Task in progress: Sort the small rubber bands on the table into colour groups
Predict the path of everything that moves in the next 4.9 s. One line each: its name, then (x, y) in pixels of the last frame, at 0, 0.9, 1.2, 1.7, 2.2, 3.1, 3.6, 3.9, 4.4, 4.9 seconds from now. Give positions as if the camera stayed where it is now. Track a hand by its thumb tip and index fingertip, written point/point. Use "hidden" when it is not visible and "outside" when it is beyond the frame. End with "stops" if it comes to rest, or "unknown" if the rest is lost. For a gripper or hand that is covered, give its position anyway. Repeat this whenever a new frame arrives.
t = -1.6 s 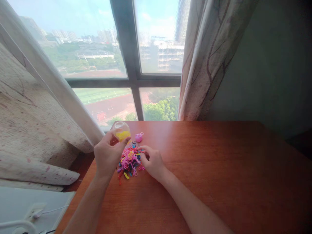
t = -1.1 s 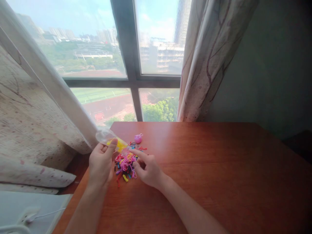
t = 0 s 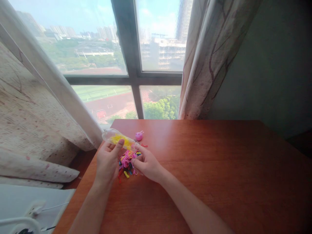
clear plastic bottle: (118, 139) (107, 137) (107, 139) (113, 139) (109, 138) (120, 139) (112, 138) (114, 138) (115, 138) (122, 140)
left hand: (126, 140)/(122, 140) (119, 141)/(110, 136) (120, 144)/(108, 135) (124, 144)/(114, 135) (119, 139)/(114, 136) (127, 141)/(124, 138) (121, 140)/(113, 133) (127, 143)/(118, 134) (128, 144)/(116, 134) (127, 140)/(126, 139)
right hand: (128, 162)/(129, 148) (140, 158)/(133, 151) (146, 151)/(141, 150) (146, 151)/(140, 151) (141, 156)/(135, 148) (131, 161)/(128, 148) (139, 158)/(133, 149) (144, 153)/(139, 147) (143, 155)/(137, 150) (134, 167)/(131, 145)

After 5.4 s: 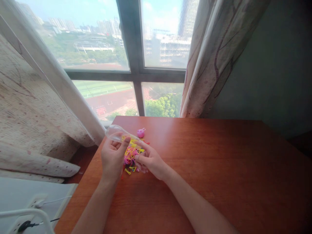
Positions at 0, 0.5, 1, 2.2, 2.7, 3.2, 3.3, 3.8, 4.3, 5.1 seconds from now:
clear plastic bottle: (121, 135) (112, 134) (114, 131) (126, 135) (118, 128) (132, 129) (136, 131) stops
left hand: (131, 139)/(124, 134) (123, 136)/(115, 131) (126, 135)/(117, 129) (131, 137)/(121, 129) (117, 124)/(115, 125) (132, 131)/(128, 125) (134, 132)/(131, 125) (135, 148)/(135, 141) (128, 160)/(125, 146) (173, 168)/(177, 153)
right hand: (133, 157)/(132, 143) (139, 154)/(136, 144) (149, 145)/(147, 140) (143, 148)/(143, 137) (141, 135)/(138, 128) (152, 129)/(148, 123) (153, 130)/(149, 125) (154, 144)/(149, 138) (163, 157)/(157, 150) (173, 153)/(167, 150)

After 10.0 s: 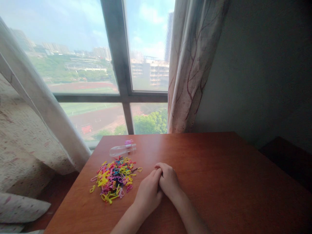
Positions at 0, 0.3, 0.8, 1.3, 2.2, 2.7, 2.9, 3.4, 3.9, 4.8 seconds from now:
pile of multicoloured rubber bands: (115, 177) (115, 177) (115, 177) (115, 177) (115, 177) (115, 177) (115, 177) (115, 180) (127, 179) (151, 185)
left hand: (158, 190)/(166, 174) (158, 190)/(165, 174) (158, 190)/(166, 175) (158, 190)/(165, 175) (158, 190)/(166, 174) (107, 168)/(103, 163) (100, 168)/(98, 166) (117, 169)/(115, 162) (128, 169)/(131, 167) (152, 176)/(156, 171)
right hand: (159, 173)/(153, 168) (160, 173)/(154, 169) (159, 173)/(153, 169) (159, 173)/(153, 169) (160, 173)/(153, 169) (150, 169)/(147, 164) (134, 169)/(135, 162) (120, 165)/(117, 163) (132, 167)/(127, 167) (163, 163)/(160, 165)

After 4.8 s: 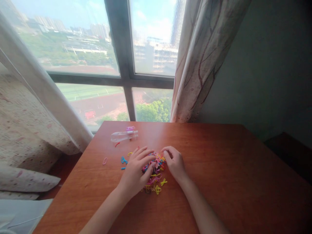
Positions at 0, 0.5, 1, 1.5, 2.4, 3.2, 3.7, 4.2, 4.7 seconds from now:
single pink rubber band: (105, 161) (105, 161) (105, 161) (83, 168) hidden hidden hidden hidden hidden
left hand: (154, 163)/(158, 159) (125, 155)/(121, 148) (142, 164)/(146, 159) (82, 170)/(83, 169) (144, 155)/(147, 154) (139, 155)/(142, 152) (150, 158)/(152, 152) (138, 152)/(142, 149) (137, 151)/(140, 147)
right hand: (165, 151)/(162, 153) (165, 149)/(161, 152) (165, 150)/(160, 152) (164, 150)/(160, 152) (157, 155)/(150, 150) (157, 154)/(152, 148) (158, 154)/(150, 151) (165, 149)/(158, 147) (171, 151)/(164, 146)

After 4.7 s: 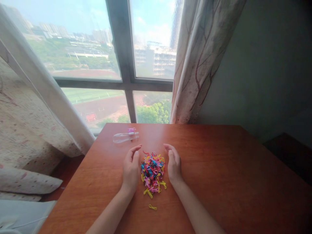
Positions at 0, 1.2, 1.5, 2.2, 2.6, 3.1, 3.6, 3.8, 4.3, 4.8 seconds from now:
clear plastic bottle: (125, 137) (125, 137) (125, 138) (130, 139) (151, 145) stops
pink bottle cap: (131, 132) (131, 132) (131, 132) (129, 133) (154, 138) (159, 139) stops
left hand: (138, 151)/(141, 147) (123, 145)/(124, 139) (131, 141)/(126, 131) (129, 142)/(130, 135) (151, 147)/(151, 141) (149, 147)/(147, 138) (141, 146)/(138, 139) (142, 147)/(138, 139) (138, 145)/(137, 137) (140, 158)/(141, 162)
right hand: (170, 151)/(164, 146) (148, 192)/(142, 170) (147, 186)/(146, 165) (132, 133)/(126, 135) (155, 137)/(150, 134) (166, 136)/(164, 132) (170, 150)/(167, 146) (167, 151)/(162, 149) (169, 154)/(164, 150) (164, 160)/(159, 159)

